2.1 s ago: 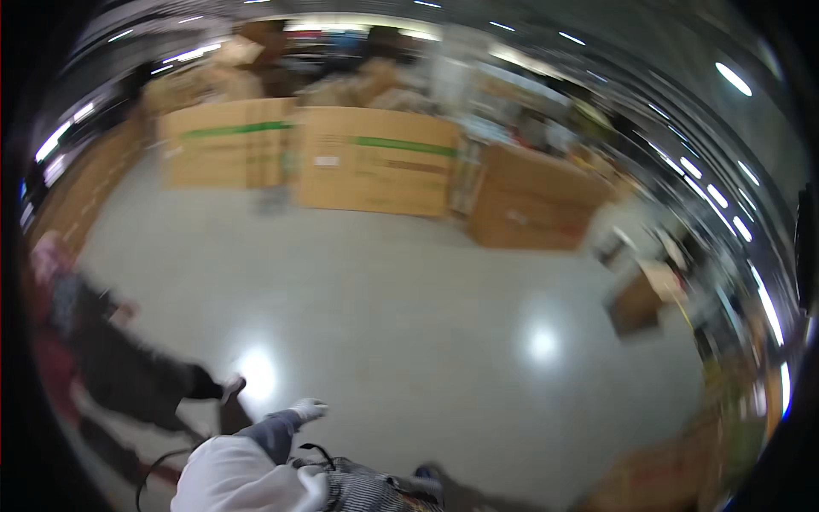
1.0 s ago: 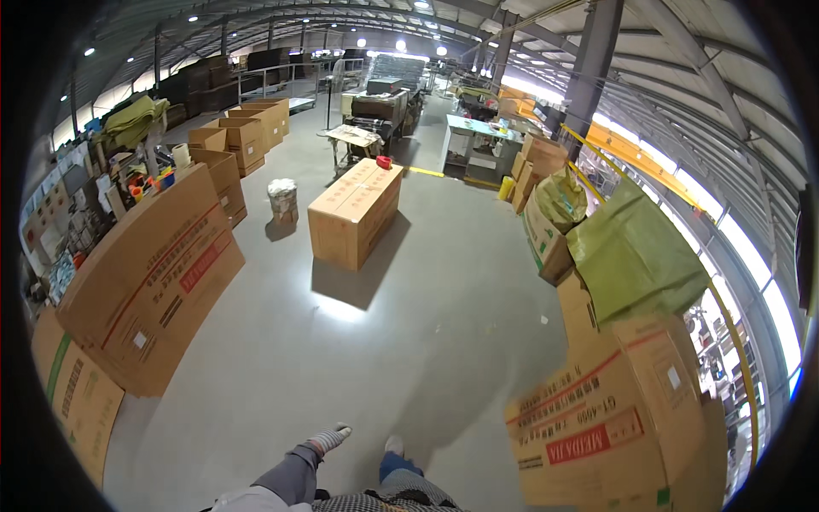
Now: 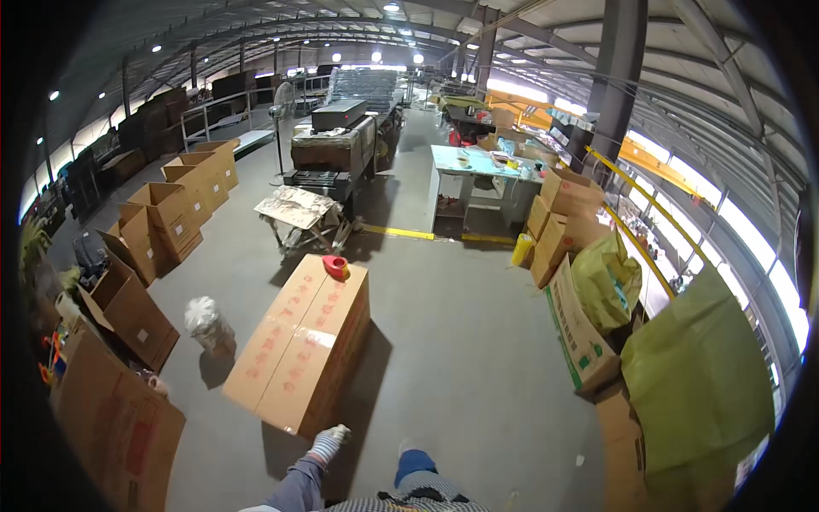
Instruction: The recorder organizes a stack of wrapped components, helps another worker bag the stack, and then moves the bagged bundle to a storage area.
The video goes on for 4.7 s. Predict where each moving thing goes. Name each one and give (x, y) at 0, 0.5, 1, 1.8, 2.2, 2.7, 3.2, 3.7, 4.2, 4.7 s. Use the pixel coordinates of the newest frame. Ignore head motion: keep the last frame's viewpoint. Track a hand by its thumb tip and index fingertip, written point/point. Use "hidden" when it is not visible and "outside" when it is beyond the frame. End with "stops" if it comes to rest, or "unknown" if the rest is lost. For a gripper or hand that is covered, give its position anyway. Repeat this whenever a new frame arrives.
long dark plastic-wrapped component: hidden hidden hidden hidden hidden hidden hidden (365, 101) (357, 111) (357, 117)
left hand: (333, 434)/(339, 439) (327, 385)/(327, 392) (363, 219)/(365, 225) (374, 175)/(374, 178) (391, 147)/(393, 150) (383, 134)/(384, 136) (380, 113)/(378, 115) (376, 107)/(375, 111) (372, 115)/(372, 117) (376, 116)/(375, 114)
right hand: outside (454, 279)/(455, 280) (467, 294)/(468, 301) (435, 174)/(433, 174) (434, 149)/(433, 152) (401, 121)/(400, 122) (398, 106)/(397, 106) (381, 104)/(381, 104) (379, 116)/(375, 117) (382, 120)/(377, 117)

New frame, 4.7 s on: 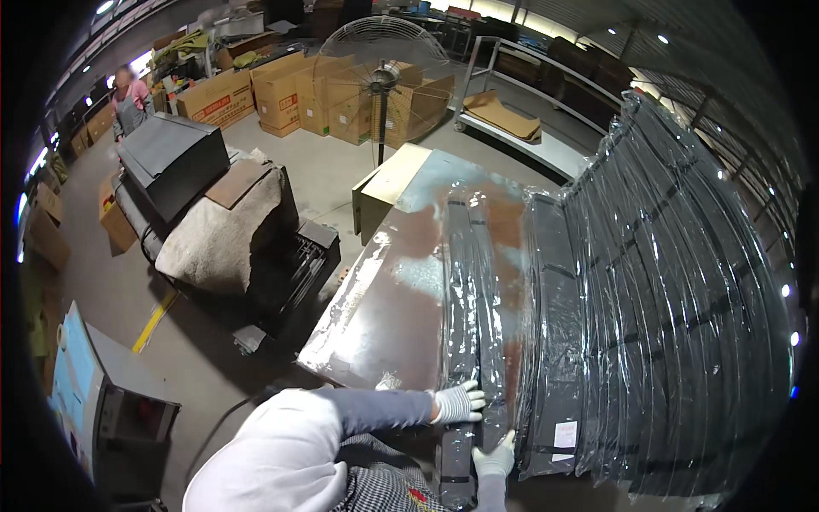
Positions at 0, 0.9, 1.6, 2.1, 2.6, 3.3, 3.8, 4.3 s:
long dark plastic-wrapped component: (458, 335) (297, 338) (309, 286) (294, 281) hidden hidden hidden hidden
long dark plastic-wrapped component: (489, 330) (332, 319) (335, 264) (315, 262) hidden hidden hidden hidden
long dark plastic-wrapped component: (553, 333) (553, 333) (553, 333) (561, 334) (530, 325) (491, 326) (415, 321) (306, 329)
long dark plastic-wrapped component: hidden hidden hidden hidden (547, 343) (510, 326) (445, 318) (341, 311)
left hand: (462, 417)/(481, 414) (362, 392)/(373, 386) (318, 305)/(316, 289) (477, 426)/(474, 413) (458, 382)/(467, 397) (487, 429)/(498, 427) (448, 448)/(453, 445) (380, 391)/(391, 382)
right hand: (473, 450)/(515, 433) (381, 391)/(403, 356) (356, 293)/(370, 270) (550, 447)/(562, 454) (540, 432)/(547, 441) (487, 449)/(529, 435) (468, 460)/(489, 436) (410, 396)/(429, 357)

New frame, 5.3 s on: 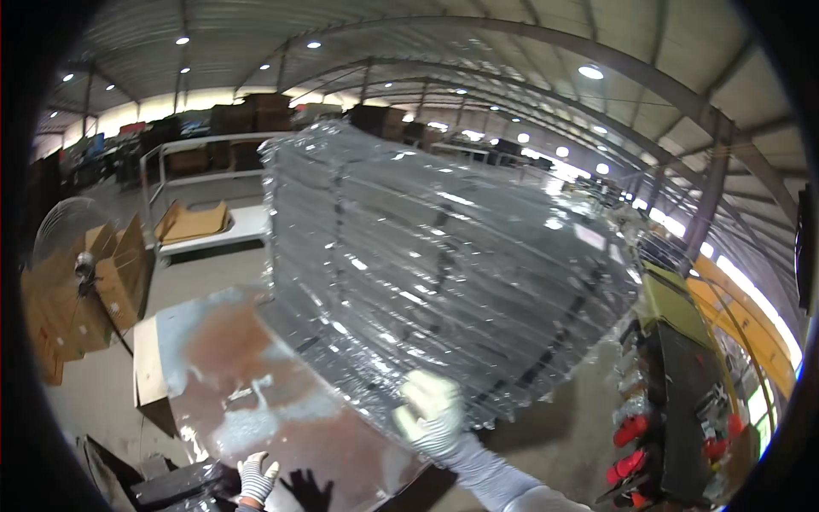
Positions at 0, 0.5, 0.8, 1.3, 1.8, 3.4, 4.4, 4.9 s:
long dark plastic-wrapped component: (448, 198) (484, 220) (387, 322) (289, 439) (286, 455) hidden outside hidden
long dark plastic-wrapped component: hidden hidden (481, 252) (299, 349) (306, 427) outside outside hidden
long dark plastic-wrapped component: hidden hidden hidden (417, 246) (417, 246) (417, 246) (424, 279) (283, 348)
left hand: (277, 467)/(265, 455) (490, 399)/(434, 335) (394, 385)/(381, 356) (302, 483)/(314, 472) (391, 497)/(392, 483) outside (458, 416)/(418, 380) (336, 458)/(332, 442)
right hand: (407, 405)/(409, 395) (627, 264)/(619, 246) (599, 288)/(598, 275) (402, 453)/(409, 406) (434, 498)/(431, 459) outside/(218, 496) (581, 333)/(584, 307) (473, 438)/(471, 405)

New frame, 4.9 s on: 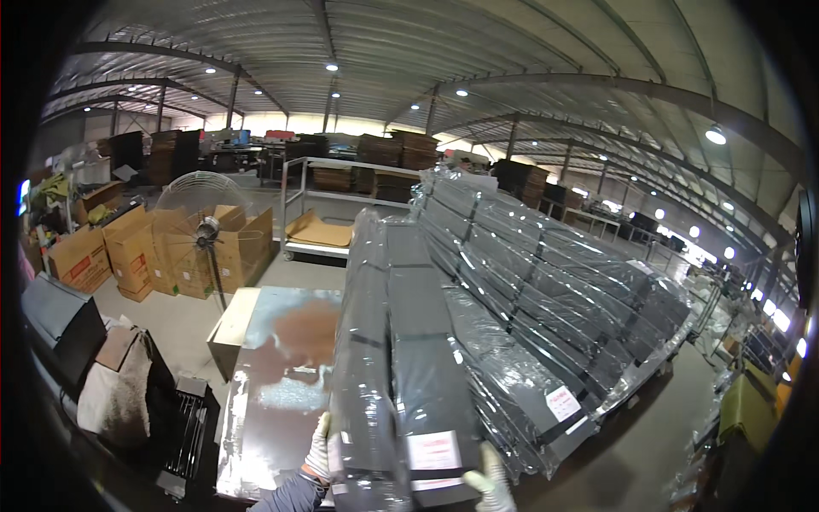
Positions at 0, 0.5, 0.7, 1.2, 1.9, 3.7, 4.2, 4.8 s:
long dark plastic-wrapped component: (362, 352) (350, 427) (345, 426) (316, 445) (232, 474) hidden hidden hidden
long dark plastic-wrapped component: (422, 346) (367, 413) (358, 413) (322, 427) (209, 436) hidden hidden hidden
long dark plastic-wrapped component: (502, 352) (502, 352) (502, 352) (502, 352) hidden (399, 358) (334, 412) (313, 424)
long dark plastic-wrapped component: hidden hidden hidden hidden hidden hidden (361, 402) (341, 414)
left hand: (342, 429)/(350, 420) outside (374, 497)/(386, 485) outside (249, 475)/(255, 468) (414, 432)/(432, 431) (361, 494)/(376, 503) (369, 495)/(372, 493)
right hand: (469, 473)/(485, 443) outside/(434, 500) outside/(441, 483) outside/(404, 496) (272, 478)/(268, 446) (527, 449)/(528, 445) (402, 509)/(417, 477) (397, 511)/(411, 484)

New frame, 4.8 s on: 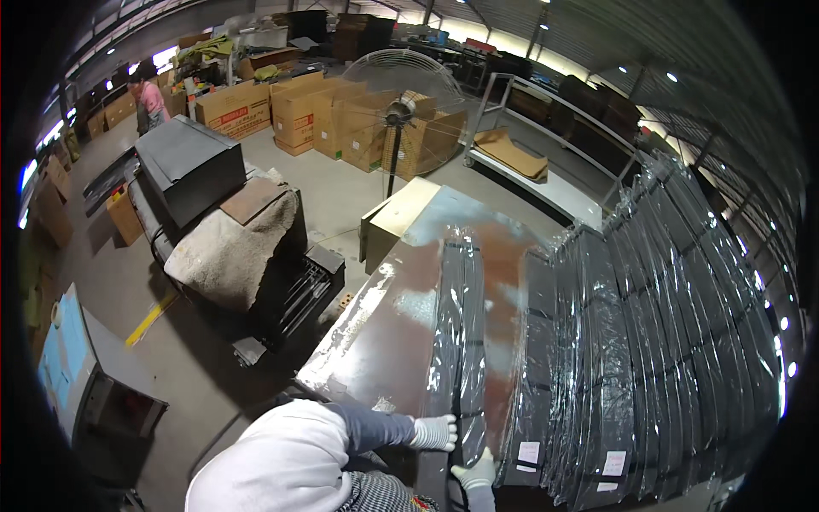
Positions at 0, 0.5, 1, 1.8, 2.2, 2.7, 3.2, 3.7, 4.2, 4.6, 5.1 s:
long dark plastic-wrapped component: (444, 358) (318, 357) (296, 333) (321, 306) (321, 306) hidden hidden hidden hidden hidden hidden
long dark plastic-wrapped component: (472, 356) (348, 344) (324, 318) (346, 289) (346, 289) hidden hidden hidden hidden hidden hidden
long dark plastic-wrapped component: (608, 358) (608, 358) (608, 358) (608, 358) (588, 376) (492, 356) (481, 360) (430, 362) (312, 350) (288, 336) (304, 301)
long dark plastic-wrapped component: hidden hidden hidden hidden hidden (540, 351) (508, 364) (459, 356) (340, 338) (319, 325) (345, 283)
left hand: (443, 447)/(447, 446) (389, 436)/(395, 435) (340, 367)/(349, 367) (424, 362)/(423, 349) (528, 450)/(529, 449) (443, 415)/(460, 431) (456, 459)/(471, 453) (440, 470)/(447, 468) (387, 432)/(394, 428) (336, 391)/(350, 383) (346, 333)/(346, 316)
right hand: (451, 470)/(482, 451) (423, 458)/(440, 420) (370, 393)/(385, 360) (545, 435)/(554, 431) (600, 480)/(602, 477) (488, 472)/(503, 460) (464, 496)/(504, 474) (456, 482)/(485, 459) (405, 436)/(420, 397) (360, 390)/(372, 353) (371, 329)/(384, 302)

